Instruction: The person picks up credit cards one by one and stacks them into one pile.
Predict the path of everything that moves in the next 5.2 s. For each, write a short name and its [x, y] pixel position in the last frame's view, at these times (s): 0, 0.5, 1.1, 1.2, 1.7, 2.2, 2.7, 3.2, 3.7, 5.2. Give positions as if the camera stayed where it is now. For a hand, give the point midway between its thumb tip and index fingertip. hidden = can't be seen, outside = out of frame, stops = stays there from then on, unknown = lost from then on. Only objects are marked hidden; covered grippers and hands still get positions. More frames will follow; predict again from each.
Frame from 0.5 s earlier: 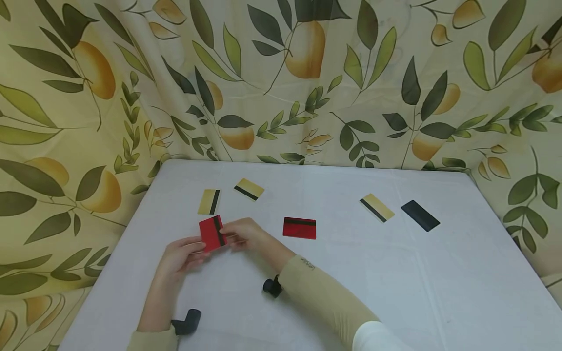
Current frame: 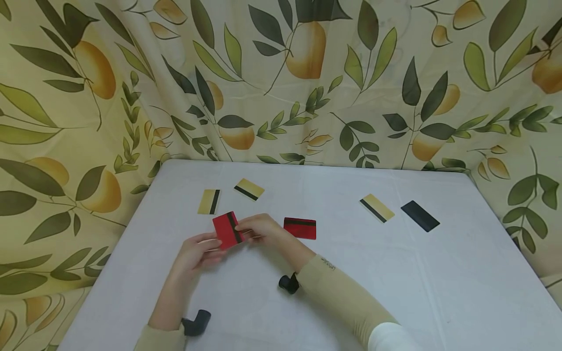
red card with black stripe: [227, 230] [245, 237] [257, 254] [258, 254] [263, 246] [276, 223] [292, 222] [299, 225] stops
left hand: [229, 236] [238, 229] [253, 243] [255, 245] [259, 239] [271, 224] [288, 222] [295, 225] stops
right hand: [245, 226] [262, 231] [273, 245] [274, 246] [279, 232] [304, 218] [317, 221] [324, 225] stops

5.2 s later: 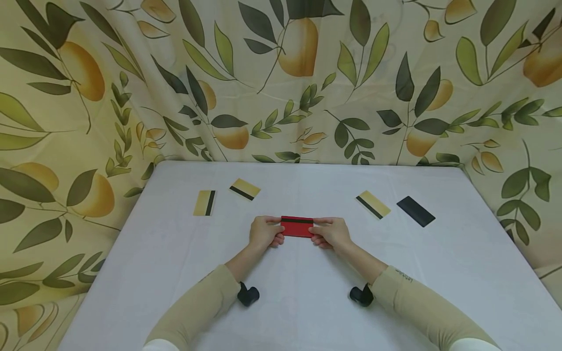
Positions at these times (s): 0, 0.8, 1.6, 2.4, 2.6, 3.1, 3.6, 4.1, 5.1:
left hand: [293, 223] [292, 222] [307, 212] [347, 193] [353, 192] [369, 188] [372, 186] [369, 187] [362, 188]
right hand: [321, 224] [321, 224] [354, 216] [398, 214] [403, 214] [410, 213] [415, 212] stops

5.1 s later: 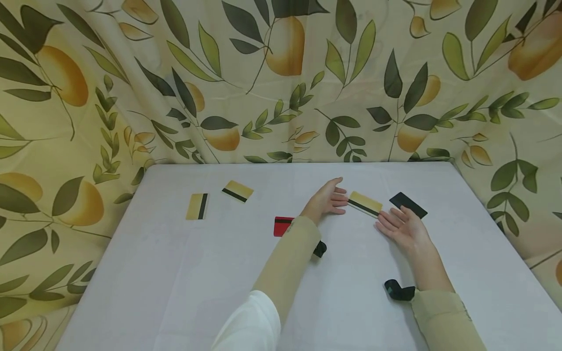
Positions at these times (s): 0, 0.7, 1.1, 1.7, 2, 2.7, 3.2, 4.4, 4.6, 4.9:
gold card with black stripe: [365, 204] [362, 208] [359, 209] [360, 210] [357, 208] [349, 204] [333, 205] [300, 218] [296, 221] [293, 224]
left hand: [354, 186] [351, 188] [352, 194] [355, 201] [353, 202] [343, 200] [328, 203] [295, 217] [292, 219] [289, 222]
right hand: [406, 206] [404, 207] [399, 209] [389, 212] [387, 211] [376, 208] [360, 209] [326, 218] [322, 220] [318, 223]

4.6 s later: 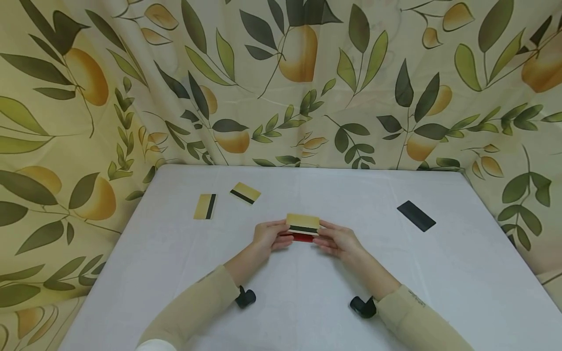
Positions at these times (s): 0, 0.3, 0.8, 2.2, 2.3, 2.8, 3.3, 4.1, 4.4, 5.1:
left hand: [298, 222] [296, 226] [294, 228] [293, 231] [293, 231] [293, 231] [291, 228] [335, 218] [354, 214] [383, 208]
right hand: [329, 225] [325, 227] [322, 230] [321, 231] [321, 232] [322, 232] [333, 225] [394, 210] [417, 210] [454, 203]

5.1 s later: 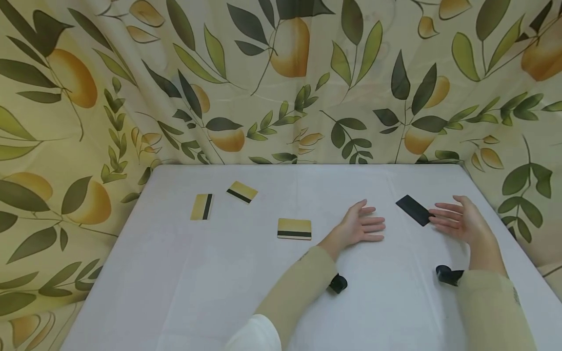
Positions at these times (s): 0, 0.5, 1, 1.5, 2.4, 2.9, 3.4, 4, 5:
black card: [414, 211] [415, 210] [410, 210] [407, 211] [400, 216] [395, 222] [389, 224] [381, 220] [363, 214]
left hand: [381, 204] [394, 203] [398, 204] [397, 203] [390, 203] [385, 205] [385, 211] [381, 217] [363, 212]
right hand: [453, 198] [464, 195] [456, 196] [445, 199] [432, 207] [424, 214] [417, 217] [406, 216] [382, 214]

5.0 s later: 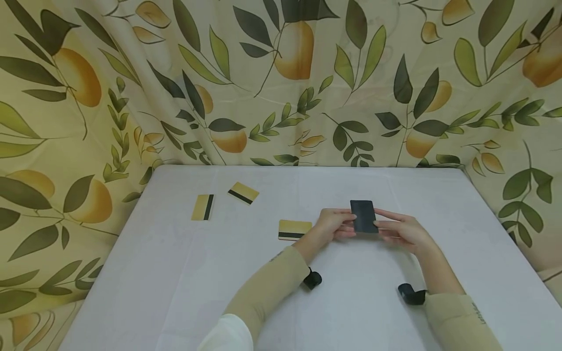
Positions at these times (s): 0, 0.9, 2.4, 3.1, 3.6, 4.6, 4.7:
black card: [364, 216] [352, 230] [330, 217] [307, 220] [297, 227] stops
left hand: [365, 214] [350, 215] [325, 213] [303, 218] [294, 225] stops
right hand: [383, 216] [370, 227] [356, 219] [334, 222] [324, 228] stops

